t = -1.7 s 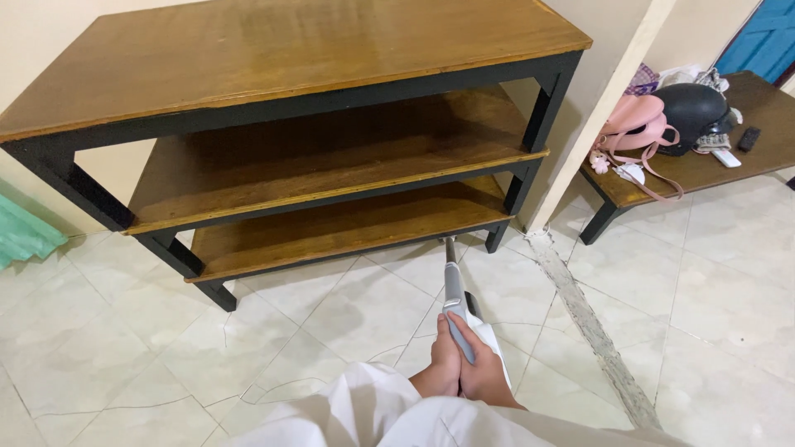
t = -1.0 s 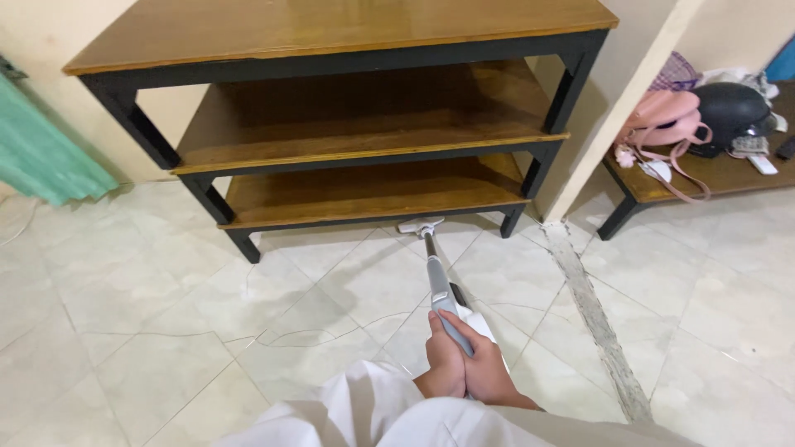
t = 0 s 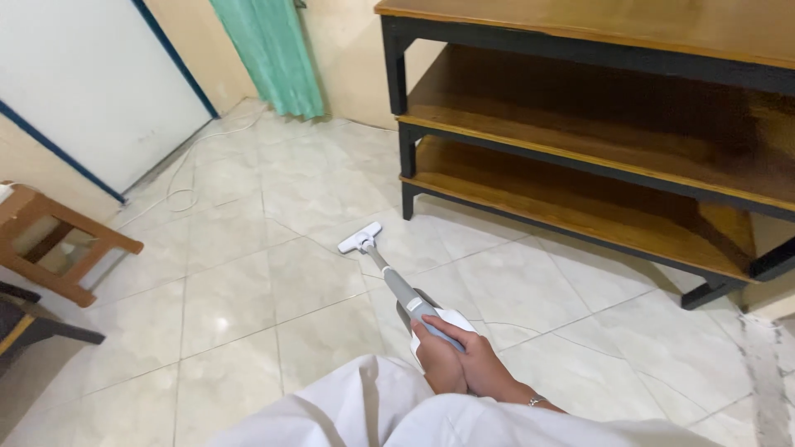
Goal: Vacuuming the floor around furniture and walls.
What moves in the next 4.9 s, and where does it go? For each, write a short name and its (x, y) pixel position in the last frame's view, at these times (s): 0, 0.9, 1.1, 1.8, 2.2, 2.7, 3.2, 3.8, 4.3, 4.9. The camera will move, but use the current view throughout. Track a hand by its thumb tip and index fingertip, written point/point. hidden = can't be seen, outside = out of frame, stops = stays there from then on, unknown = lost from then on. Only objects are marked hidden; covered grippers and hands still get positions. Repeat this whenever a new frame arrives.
white and gray stick vacuum cleaner: (405, 293) (349, 264) (346, 254) (344, 192) (340, 168) (322, 147) (301, 117) (330, 108) (323, 73) (301, 76)
left hand: (412, 323)/(441, 322) (351, 280)/(390, 282) (348, 275)/(383, 279) (345, 218)/(375, 225) (337, 195)/(369, 199) (322, 175)/(353, 185) (307, 131)/(328, 142) (330, 79)/(333, 84) (333, 36)/(325, 43) (313, 36)/(307, 46)
right hand: (430, 345)/(418, 321) (356, 293)/(356, 279) (351, 285)/(351, 269) (343, 207)/(342, 198) (336, 181)/(334, 173) (311, 157)/(314, 149) (285, 111)/(291, 107) (330, 70)/(338, 67) (328, 32)/(342, 36) (311, 37)/(303, 43)

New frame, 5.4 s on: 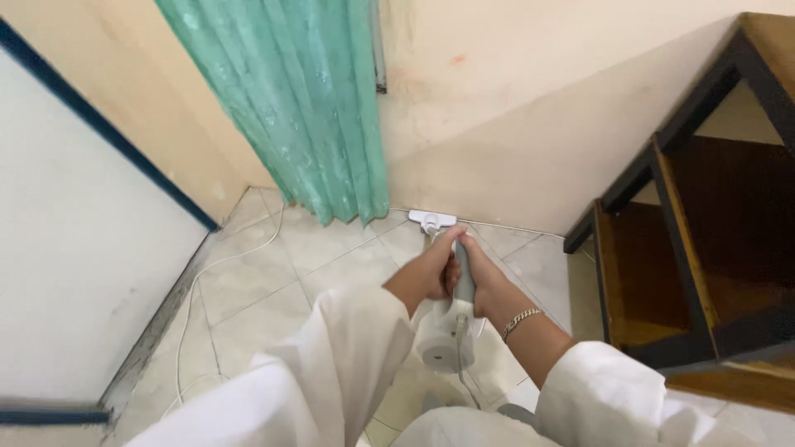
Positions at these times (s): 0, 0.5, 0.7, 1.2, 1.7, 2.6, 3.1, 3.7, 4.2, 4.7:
white and gray stick vacuum cleaner: (452, 298) (460, 302) (471, 332) (513, 446) outside (514, 344) (514, 303) (526, 314) (538, 398) outside
left hand: (463, 226)/(449, 256) (477, 314)/(484, 346) (490, 354)/(505, 392) outside outside (529, 369)/(524, 415) (524, 324)/(519, 366) (541, 336)/(537, 381) (557, 428)/outside outside
right hand: (458, 233)/(455, 258) (482, 326)/(467, 350) (492, 367)/(477, 392) outside outside (524, 380)/(504, 408) (520, 334)/(501, 359) (538, 346)/(517, 372) (558, 443)/outside outside

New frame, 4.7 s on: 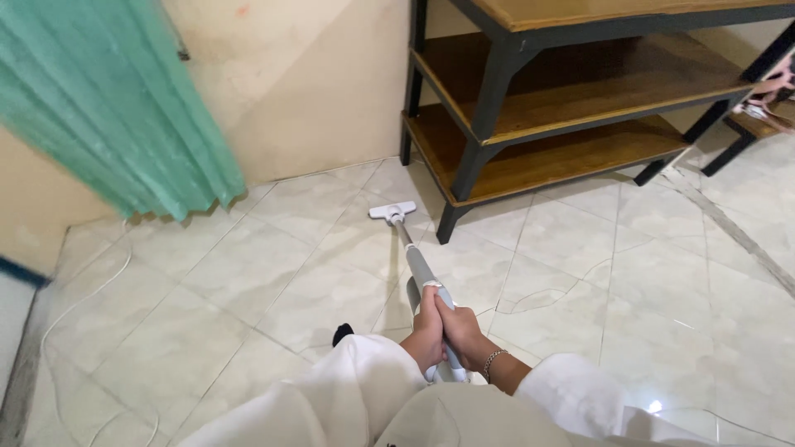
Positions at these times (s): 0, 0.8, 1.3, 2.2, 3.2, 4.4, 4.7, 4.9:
white and gray stick vacuum cleaner: (421, 269) (315, 272) (273, 259) (253, 232) (248, 185) (258, 241) (260, 255) (265, 258)
left hand: (434, 285)/(449, 317) (329, 288)/(355, 311) (281, 275)/(309, 302) (259, 246)/(281, 275) (256, 191)/(262, 219) (272, 254)/(286, 290) (283, 267)/(284, 304) (294, 270)/(287, 307)
right hand: (436, 295)/(433, 324) (333, 297)/(334, 326) (276, 284)/(279, 312) (257, 253)/(259, 280) (250, 194)/(256, 223) (262, 256)/(265, 289) (272, 270)/(273, 305) (281, 275)/(282, 309)

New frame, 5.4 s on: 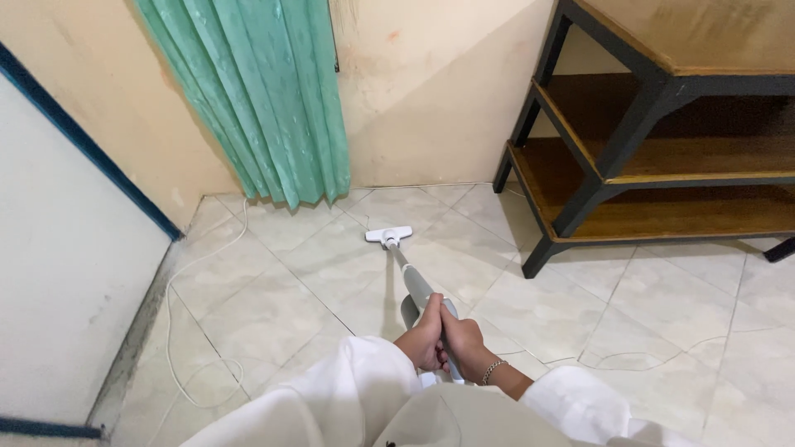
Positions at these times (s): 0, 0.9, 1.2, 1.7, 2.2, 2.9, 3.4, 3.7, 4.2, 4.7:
white and gray stick vacuum cleaner: (416, 284) (442, 318) (389, 322) (303, 304) (282, 293) (275, 259) (271, 250) (272, 243) (288, 262) (261, 294)
left hand: (441, 295)/(444, 336) (454, 336)/(477, 367) (407, 337)/(433, 362) (322, 317)/(354, 344) (300, 308)/(334, 332) (292, 269)/(329, 282) (289, 255)/(314, 275) (276, 234)/(297, 250) (278, 242)/(300, 262) (257, 260)/(294, 275)
right hand: (441, 301)/(440, 337) (462, 351)/(469, 385) (415, 351)/(427, 385) (322, 327)/(334, 357) (299, 315)/(314, 343) (292, 267)/(311, 295) (290, 253)/(307, 280) (283, 240)/(278, 254) (278, 248)/(284, 271) (264, 270)/(288, 300)

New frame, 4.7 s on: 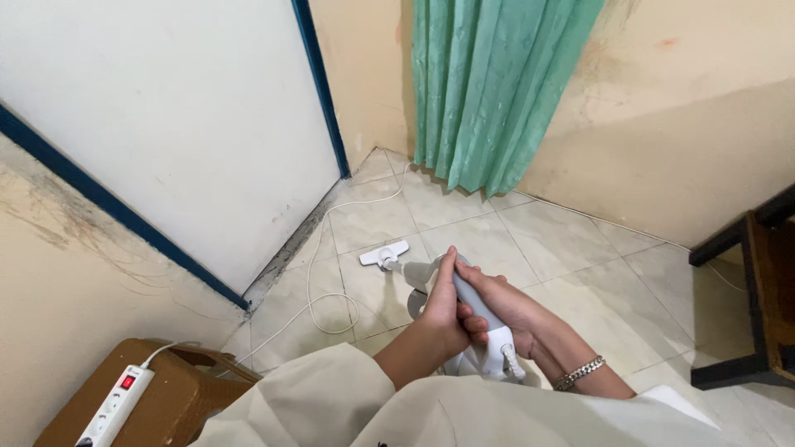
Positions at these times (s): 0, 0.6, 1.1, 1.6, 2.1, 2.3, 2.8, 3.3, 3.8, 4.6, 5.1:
white and gray stick vacuum cleaner: (442, 281) (412, 253) (391, 201) (392, 197) (399, 233) (407, 254) (430, 284) (452, 301) (454, 315) (379, 297) (364, 276)
left hand: (448, 246)/(475, 274) (425, 240)/(468, 274) (401, 196)/(423, 230) (404, 199)/(429, 232) (413, 240)/(438, 266) (422, 262)/(448, 295) (451, 294)/(475, 331) (469, 311)/(497, 336) (468, 330)/(483, 340) (395, 301)/(416, 314) (381, 282)/(406, 303)
right hand: (457, 261)/(469, 302) (434, 250)/(434, 285) (406, 198)/(404, 229) (410, 201)/(407, 231) (422, 245)/(412, 275) (431, 271)/(420, 301) (463, 306)/(447, 337) (486, 324)/(474, 355) (494, 346)/(478, 370) (408, 311)/(400, 342) (388, 291)/(378, 321)

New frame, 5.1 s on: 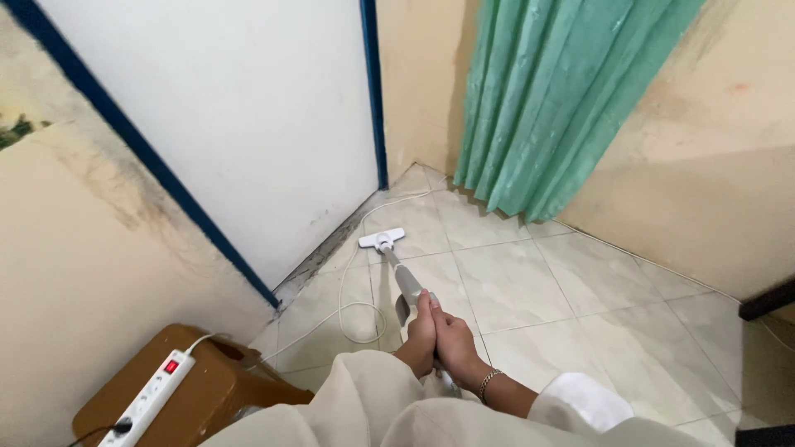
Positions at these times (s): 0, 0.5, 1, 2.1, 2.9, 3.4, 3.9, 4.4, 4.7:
white and gray stick vacuum cleaner: (409, 283) (416, 245) (424, 219) (444, 195) (452, 217) (453, 222) (444, 196) (430, 170) (427, 167)
left hand: (424, 292)/(444, 316) (430, 255)/(455, 285) (443, 228)/(463, 256) (457, 204)/(472, 235) (465, 226)/(482, 253) (465, 231)/(475, 259) (453, 206)/(467, 233) (437, 179)/(453, 206) (437, 176)/(450, 205)
right hand: (435, 302)/(421, 331) (443, 257)/(430, 287) (457, 229)/(444, 250) (465, 202)/(448, 226) (478, 226)/(460, 248) (480, 237)/(466, 252) (464, 206)/(449, 228) (444, 179)/(429, 198) (443, 174)/(428, 192)

